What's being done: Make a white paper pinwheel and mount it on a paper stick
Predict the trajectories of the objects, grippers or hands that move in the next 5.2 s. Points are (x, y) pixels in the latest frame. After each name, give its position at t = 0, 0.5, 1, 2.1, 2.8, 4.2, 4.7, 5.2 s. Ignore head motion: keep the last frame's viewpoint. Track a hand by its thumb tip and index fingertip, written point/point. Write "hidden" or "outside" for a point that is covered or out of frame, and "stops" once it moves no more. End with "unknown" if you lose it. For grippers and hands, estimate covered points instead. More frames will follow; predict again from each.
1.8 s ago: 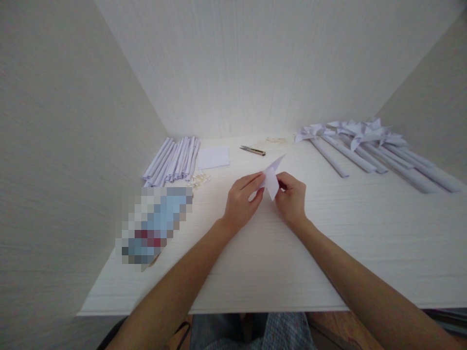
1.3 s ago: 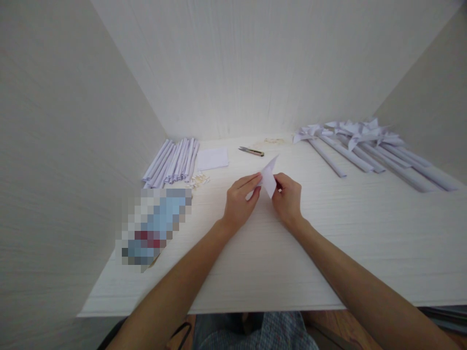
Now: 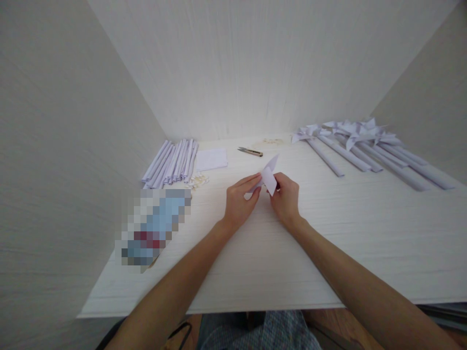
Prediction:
white paper pinwheel head: (268, 177) (269, 178) (269, 178) (261, 173) (257, 175) (255, 178) stops
left hand: (259, 187)/(265, 177) (258, 187)/(266, 178) (258, 187)/(265, 178) (255, 182)/(255, 173) (252, 181)/(252, 175) (251, 181)/(252, 177) stops
right hand: (272, 185)/(267, 188) (272, 184)/(267, 187) (272, 183)/(267, 187) (262, 181)/(260, 187) (260, 181)/(258, 186) stops

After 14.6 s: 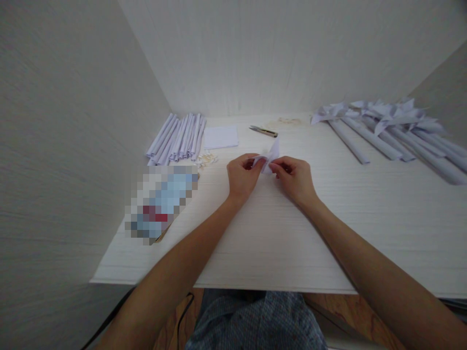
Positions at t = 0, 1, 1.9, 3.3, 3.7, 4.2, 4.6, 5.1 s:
white paper pinwheel head: (268, 158) (269, 158) (269, 158) (270, 158) (271, 158) (271, 158) (276, 157) (279, 157)
left hand: (264, 159)/(264, 159) (261, 164)/(266, 158) (262, 164)/(267, 159) (263, 163)/(268, 160) (263, 165)/(270, 160) (262, 165)/(270, 160) (269, 164)/(274, 157) (270, 162)/(275, 156)

